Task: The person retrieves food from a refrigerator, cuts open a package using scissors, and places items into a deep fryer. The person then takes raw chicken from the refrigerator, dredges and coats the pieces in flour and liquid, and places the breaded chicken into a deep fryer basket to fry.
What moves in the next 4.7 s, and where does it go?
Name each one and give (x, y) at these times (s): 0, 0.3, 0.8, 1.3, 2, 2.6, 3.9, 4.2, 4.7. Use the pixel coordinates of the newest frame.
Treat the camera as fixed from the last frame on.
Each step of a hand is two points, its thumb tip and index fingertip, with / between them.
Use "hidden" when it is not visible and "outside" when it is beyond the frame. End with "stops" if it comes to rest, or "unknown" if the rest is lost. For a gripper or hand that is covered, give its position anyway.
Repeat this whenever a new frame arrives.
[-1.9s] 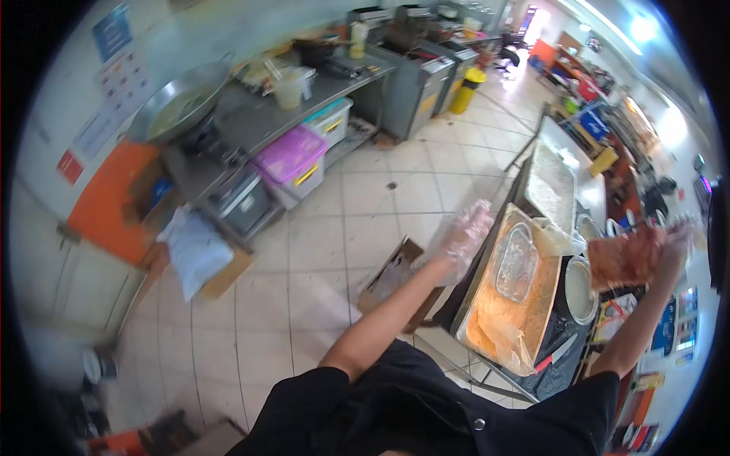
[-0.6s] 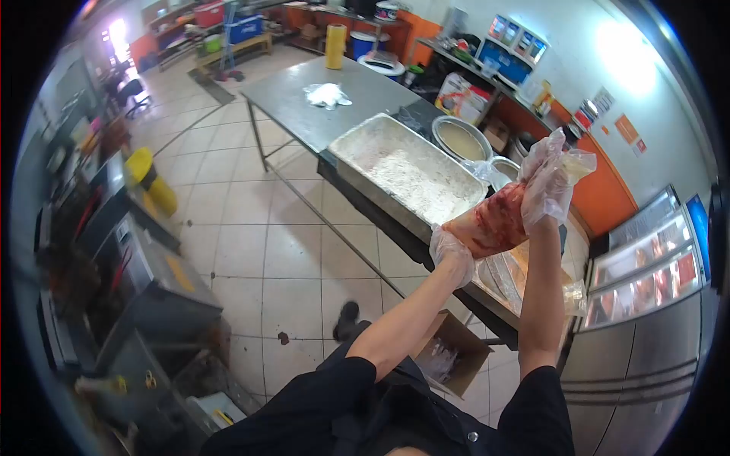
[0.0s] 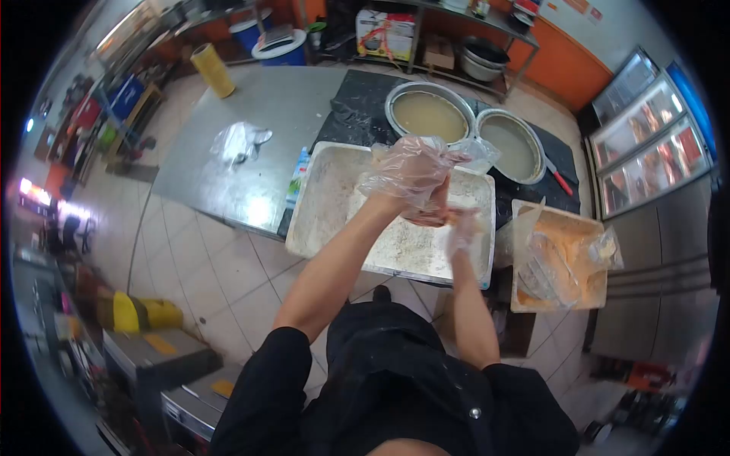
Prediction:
clear plastic chicken bag: (424, 192) (392, 177) (377, 169) (366, 158) (368, 157) (385, 166) hidden hidden hidden
pile of raw chicken pieces: (425, 207) (387, 208) (378, 199) (375, 186) (365, 193) (356, 212) (416, 219) (367, 215) (365, 204)
left hand: (450, 162)/(438, 160) (427, 153)/(424, 147) (420, 149)/(421, 141) (414, 127)/(418, 120) (412, 121)/(413, 121) (419, 117)/(413, 120) (410, 206)/(401, 207) (348, 167)/(340, 175) (369, 176)/(364, 168)
right hand: (467, 202)/(446, 204) (377, 191)/(401, 166) (376, 163)/(393, 145) (370, 133)/(393, 112) (389, 140)/(387, 132) (390, 154)/(403, 146) (549, 328)/(543, 330) (476, 204)/(466, 207) (368, 185)/(374, 173)

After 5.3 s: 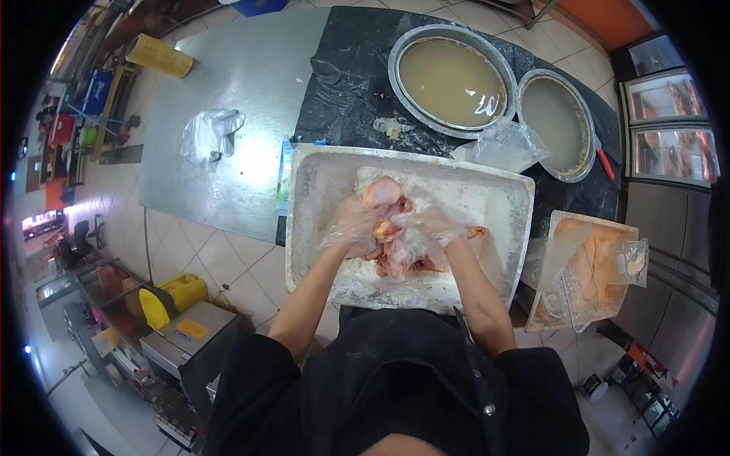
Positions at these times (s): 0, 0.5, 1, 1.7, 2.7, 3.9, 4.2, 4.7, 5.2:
clear plastic flour bag: (504, 146) (504, 146) (504, 146) (504, 146) (504, 146) (504, 146) (504, 146) (506, 147) (573, 158)
pile of raw chicken pieces: (392, 230) (385, 221) (390, 238) (401, 250) (398, 235) (393, 215) (395, 264) stops
left hand: (381, 204)/(376, 209) (356, 166)/(360, 176) (371, 226)/(364, 221) (388, 234)/(377, 253) (397, 219)/(380, 205) (393, 232)/(376, 229) (386, 240)/(358, 220) (386, 225)/(366, 191) (492, 186)/(487, 171)
right hand: (395, 220)/(393, 201) (410, 180)/(404, 179) (394, 217)/(389, 217) (437, 268)/(444, 258) (422, 214)/(419, 202) (410, 234)/(405, 231) (462, 239)/(469, 229) (533, 158)/(539, 155) (608, 147)/(612, 141)

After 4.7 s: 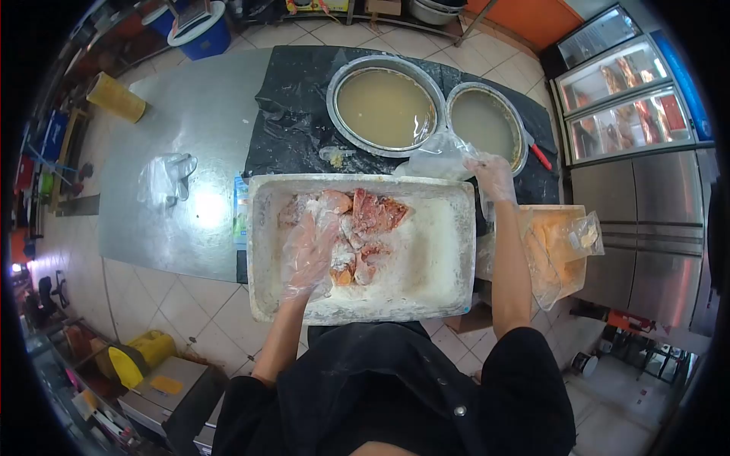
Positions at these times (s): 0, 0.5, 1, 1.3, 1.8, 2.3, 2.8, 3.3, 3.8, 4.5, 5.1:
clear plastic flour bag: (440, 157) (492, 144) (352, 210) (293, 239) (312, 201) (326, 215) (272, 226) (303, 227) (352, 221) (466, 164) (418, 163)
left hand: (340, 242)/(318, 215) (429, 188)/(424, 179) (317, 242)/(304, 216) (266, 271)/(247, 244) (301, 242)/(286, 197) (317, 254)/(295, 207) (254, 275)/(224, 244) (250, 270)/(265, 250) (293, 229)/(301, 207) (344, 227)/(314, 195) (312, 225)/(299, 221)
right hand: (466, 162)/(471, 158) (523, 130)/(526, 124) (441, 186)/(426, 181) (348, 214)/(344, 213) (364, 211)/(362, 209) (405, 218)/(403, 216) (334, 222)/(335, 215) (279, 227)/(280, 206) (380, 207)/(387, 184) (464, 137)/(471, 133) (419, 171)/(416, 169)

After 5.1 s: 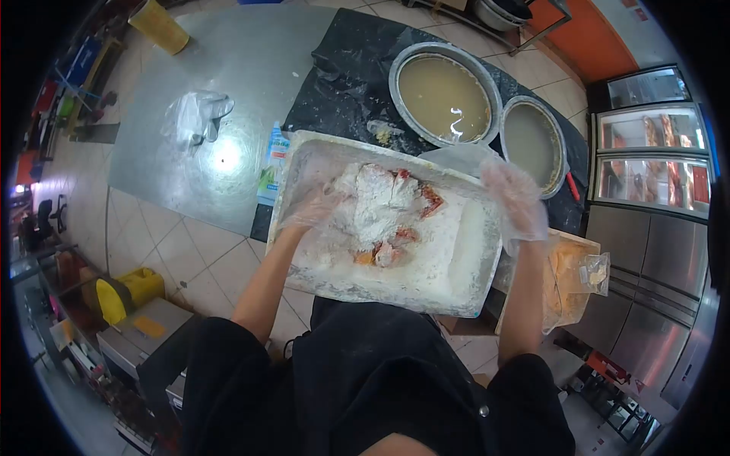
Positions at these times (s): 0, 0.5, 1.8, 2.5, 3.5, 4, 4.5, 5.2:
pile of raw chicken pieces: (382, 211) (383, 223) (371, 212) (371, 216) (380, 206) (363, 219) (367, 229) (374, 227)
left hand: (348, 196)/(332, 188) (378, 231)/(370, 220) (376, 182)/(363, 177) (355, 183)/(335, 188) (374, 199)/(357, 188) (350, 181)/(337, 172) (369, 227)/(365, 224) (372, 246)/(369, 245)
right hand: (485, 172)/(479, 169) (387, 223)/(383, 217) (394, 195)/(391, 180) (427, 207)/(426, 203) (383, 218)/(382, 199) (365, 171)/(355, 175) (376, 214)/(367, 213) (380, 237)/(377, 230)

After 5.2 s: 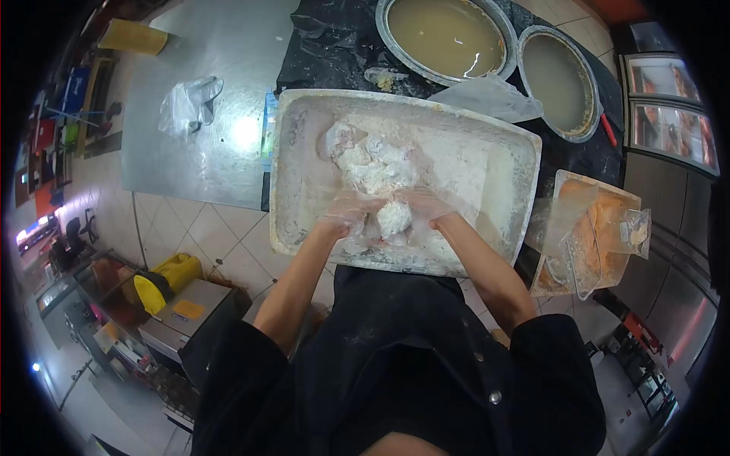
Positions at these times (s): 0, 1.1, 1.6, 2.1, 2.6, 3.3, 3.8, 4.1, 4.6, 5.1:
pile of raw chicken pieces: (380, 185) (358, 183) (366, 189) (390, 196) (384, 200) (391, 206) stops
raw chicken piece: hidden hidden hidden hidden hidden (401, 162) (441, 34) (446, 58) stops
raw chicken piece: hidden hidden hidden hidden hidden (424, 180) (476, 39) (480, 56) stops
raw chicken piece: hidden hidden hidden hidden hidden hidden hidden hidden (357, 173) (319, 163)
raw chicken piece: hidden hidden hidden hidden hidden hidden hidden hidden (425, 196) (461, 180)
left hand: (384, 205)/(382, 204) (342, 177)/(332, 173) (366, 179)/(347, 149) (306, 145)/(320, 123) (352, 151)/(335, 126) (414, 174)/(398, 154) (460, 40)/(442, 39) (426, 56)/(406, 58) (381, 181)/(360, 164) (331, 168)/(321, 169)
right hand: (390, 194)/(389, 186) (426, 163)/(420, 175) (433, 185)/(434, 176) (368, 207)/(362, 197) (418, 181)/(410, 162) (418, 178)/(420, 166) (481, 33)/(488, 33) (522, 42)/(520, 40) (419, 205)/(425, 188) (446, 187)/(450, 169)

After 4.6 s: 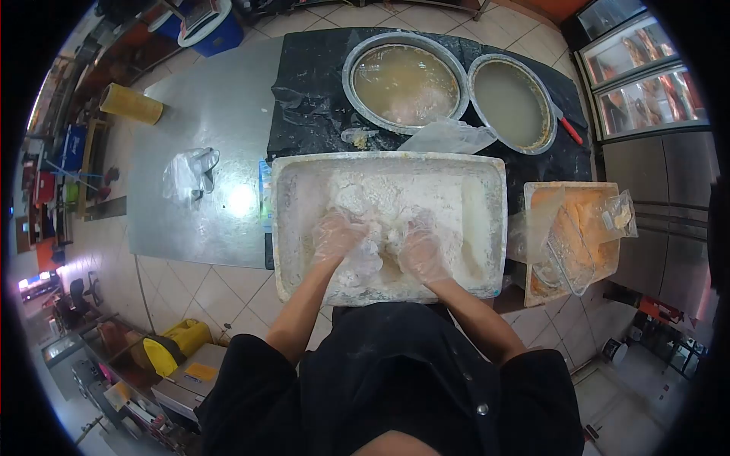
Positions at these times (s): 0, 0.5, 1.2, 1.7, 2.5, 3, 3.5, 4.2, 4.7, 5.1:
raw chicken piece: (346, 225) (312, 219) (377, 93) (381, 97) hidden hidden hidden hidden hidden hidden
raw chicken piece: (408, 236) (434, 214) (403, 93) (409, 102) hidden hidden hidden hidden hidden hidden
raw chicken piece: hidden hidden hidden hidden (332, 211) (353, 139) (383, 104) hidden hidden hidden
raw chicken piece: hidden hidden hidden hidden (429, 214) (400, 146) (411, 88) stops
raw chicken piece: hidden hidden hidden hidden hidden hidden (346, 235) (341, 241) (351, 233) (369, 200)
raw chicken piece: hidden hidden hidden hidden hidden (406, 249) (406, 249) (407, 257) (444, 234) (401, 209)
left hand: (367, 228)/(348, 217) (322, 223)/(314, 225) (387, 92)/(381, 96) (368, 181)/(350, 174) (344, 208)/(337, 205) (359, 142)/(355, 145) (391, 119)/(382, 116) (353, 246)/(335, 239) (367, 236)/(357, 241) (384, 205)/(371, 193)
right hand: (405, 244)/(408, 228) (422, 223)/(423, 207) (404, 80)/(413, 84) (404, 165)/(419, 171) (410, 219)/(407, 212) (397, 150)/(396, 152) (411, 83)/(417, 83) (410, 263)/(414, 241) (446, 231)/(443, 212) (397, 211)/(401, 200)

